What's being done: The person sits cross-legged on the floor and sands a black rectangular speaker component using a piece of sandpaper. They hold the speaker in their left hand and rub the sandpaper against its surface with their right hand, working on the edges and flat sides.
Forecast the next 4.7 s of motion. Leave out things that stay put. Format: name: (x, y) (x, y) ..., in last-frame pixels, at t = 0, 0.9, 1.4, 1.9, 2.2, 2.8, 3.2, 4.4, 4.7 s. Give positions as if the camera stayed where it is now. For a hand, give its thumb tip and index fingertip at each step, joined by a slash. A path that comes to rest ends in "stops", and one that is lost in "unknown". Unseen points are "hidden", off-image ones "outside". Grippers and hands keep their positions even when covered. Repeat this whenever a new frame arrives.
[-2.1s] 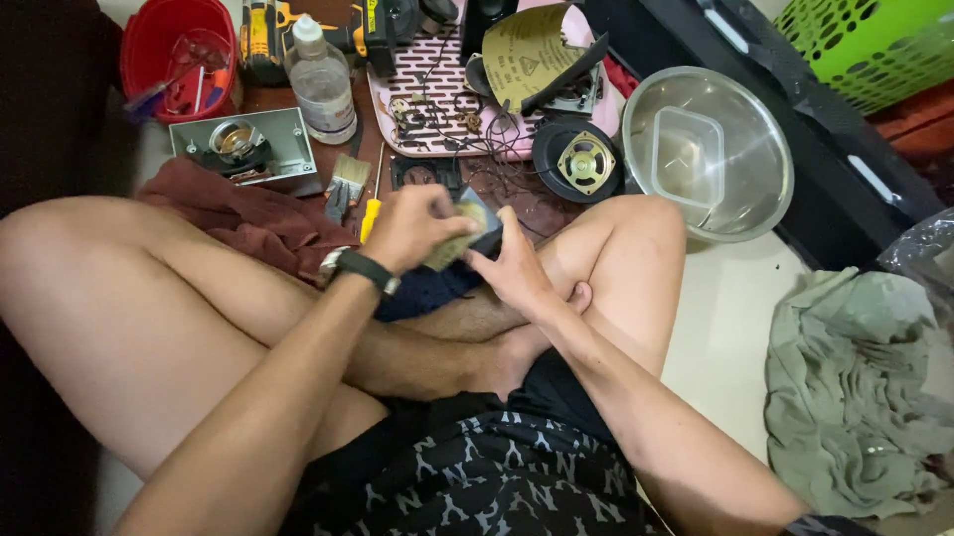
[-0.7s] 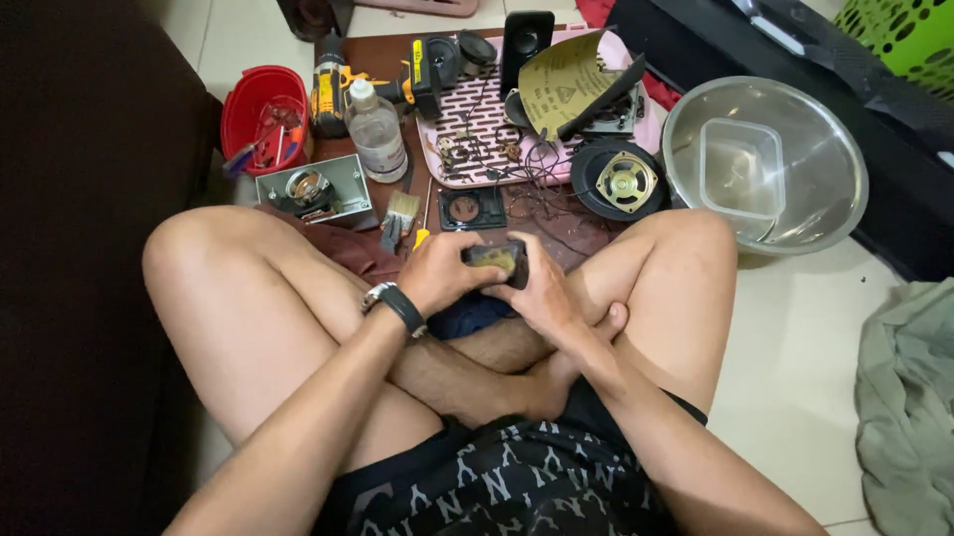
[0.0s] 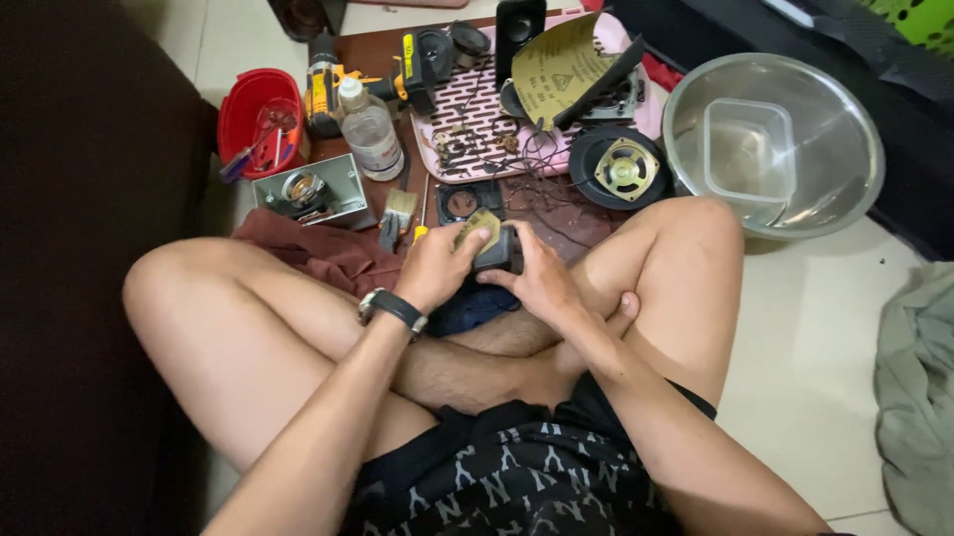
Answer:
small piece of sandpaper: (477, 231) (477, 245) (468, 240) (489, 229) (483, 228) (476, 238) (473, 253) (462, 243) (478, 252)
left hand: (484, 239)/(475, 243) (480, 249)/(465, 231) (475, 247)/(452, 227) (502, 236)/(480, 222) (497, 238)/(473, 220) (493, 244)/(455, 220) (487, 261)/(443, 232) (459, 248)/(469, 247) (483, 257)/(479, 270)
right hand: (480, 281)/(503, 228) (473, 284)/(499, 230) (474, 283)/(499, 234) (474, 287)/(500, 236) (473, 283)/(499, 235) (476, 283)/(498, 239) (478, 281)/(498, 234) (482, 258)/(499, 257) (476, 282)/(502, 264)

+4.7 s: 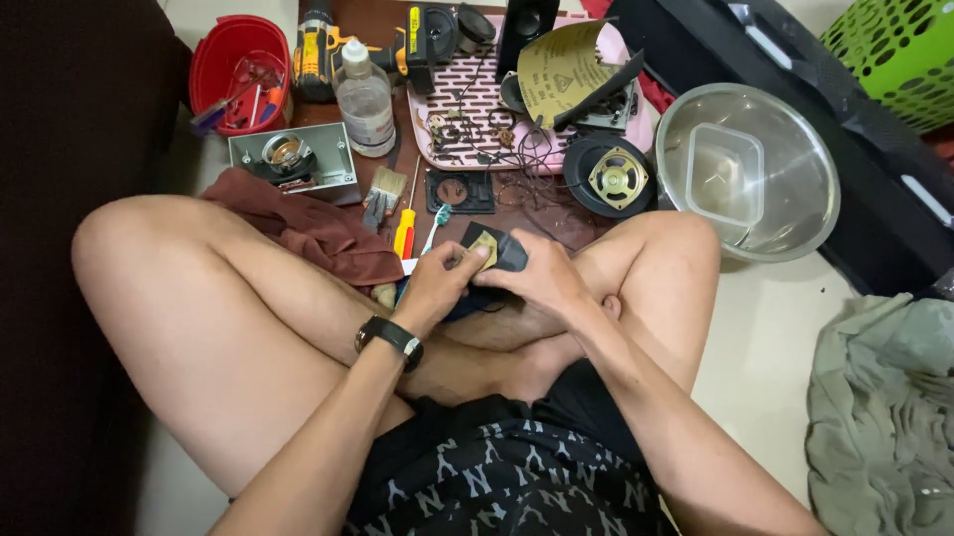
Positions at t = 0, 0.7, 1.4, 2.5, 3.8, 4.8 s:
small piece of sandpaper: (481, 250) (487, 238) (479, 236) (467, 265) (464, 278) (463, 276)
left hand: (487, 255)/(478, 268) (495, 239)/(480, 250) (486, 236)/(467, 257) (466, 278)/(462, 261) (478, 317)/(460, 275) (453, 311)/(463, 268)
right hand: (480, 279)/(507, 265) (479, 280)/(503, 271) (474, 275)/(491, 257) (476, 244)/(474, 266) (468, 250)/(480, 262) (473, 255)/(475, 269)

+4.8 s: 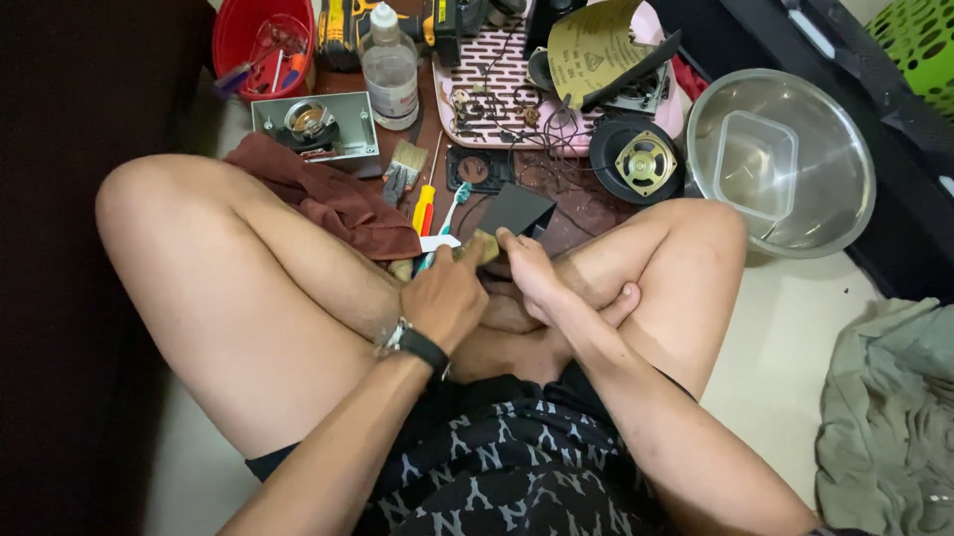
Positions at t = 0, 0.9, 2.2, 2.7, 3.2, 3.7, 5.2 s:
left hand: (467, 283)/(479, 241) (490, 289)/(485, 246) (483, 287)/(474, 250) (485, 290)/(474, 247) (482, 278)/(473, 241) (485, 287)/(475, 242) (488, 294)/(477, 247)

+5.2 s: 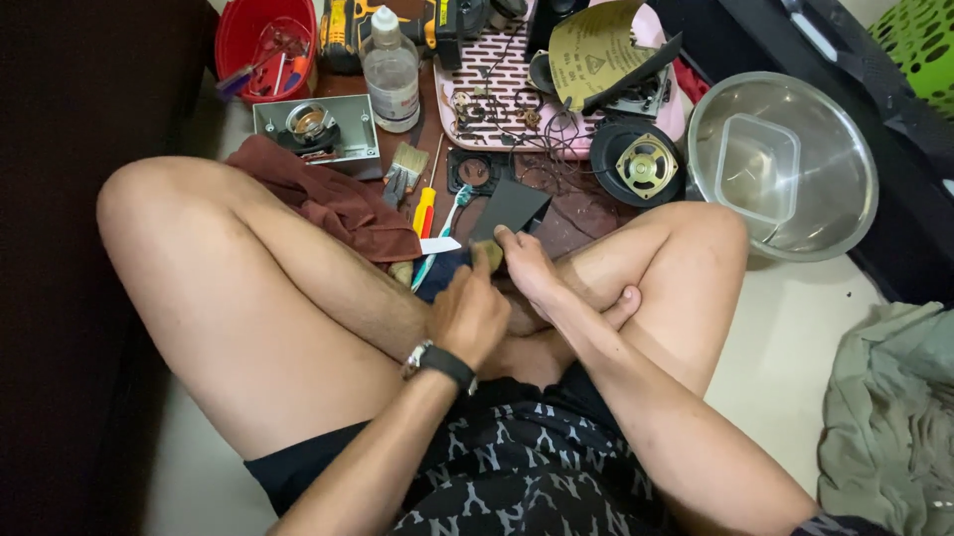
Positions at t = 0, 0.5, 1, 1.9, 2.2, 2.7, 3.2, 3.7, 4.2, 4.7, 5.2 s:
black rectangular speaker casing: (510, 216) (509, 217) (505, 215) (505, 220) (505, 206) (521, 216) (513, 242) (506, 255) (518, 261) (518, 258) (501, 254)
small piece of sandpaper: (486, 256) (476, 246) (491, 257) (442, 233) (443, 229) (433, 215) (540, 230) (540, 248) (499, 236) (486, 235) (531, 250)
left hand: (490, 295)/(478, 248) (476, 288)/(471, 239) (489, 300)/(487, 252) (455, 227)/(452, 225) (451, 234)/(454, 222) (444, 217)/(449, 204) (537, 251)/(545, 239) (548, 278)/(551, 268) (503, 253)/(501, 249) (499, 258)/(496, 245) (586, 309)/(545, 254)
right hand: (492, 229)/(494, 256) (484, 232)/(485, 256) (485, 225)/(498, 238) (519, 240)/(536, 247) (498, 245)/(551, 202) (521, 263)/(553, 217) (521, 271)/(553, 231) (542, 236)/(538, 255) (506, 288)/(548, 267) (509, 282)/(549, 268) (521, 285)/(548, 266)

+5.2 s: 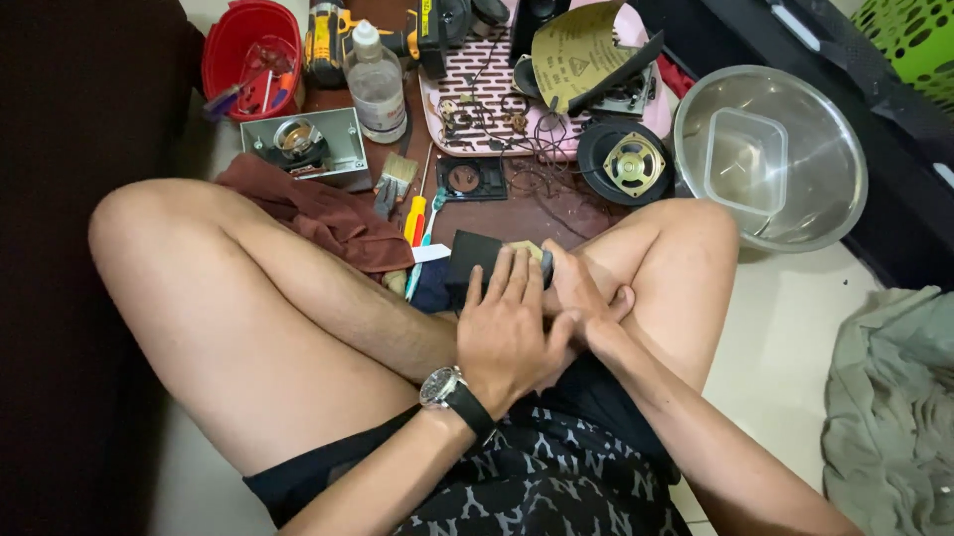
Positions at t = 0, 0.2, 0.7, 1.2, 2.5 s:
small piece of sandpaper: (520, 255) (468, 242) (514, 248) (512, 263) (510, 258)
left hand: (577, 312)/(534, 258) (521, 271)/(474, 238) (562, 304)/(523, 247) (552, 304)/(511, 249) (555, 296)/(504, 241)

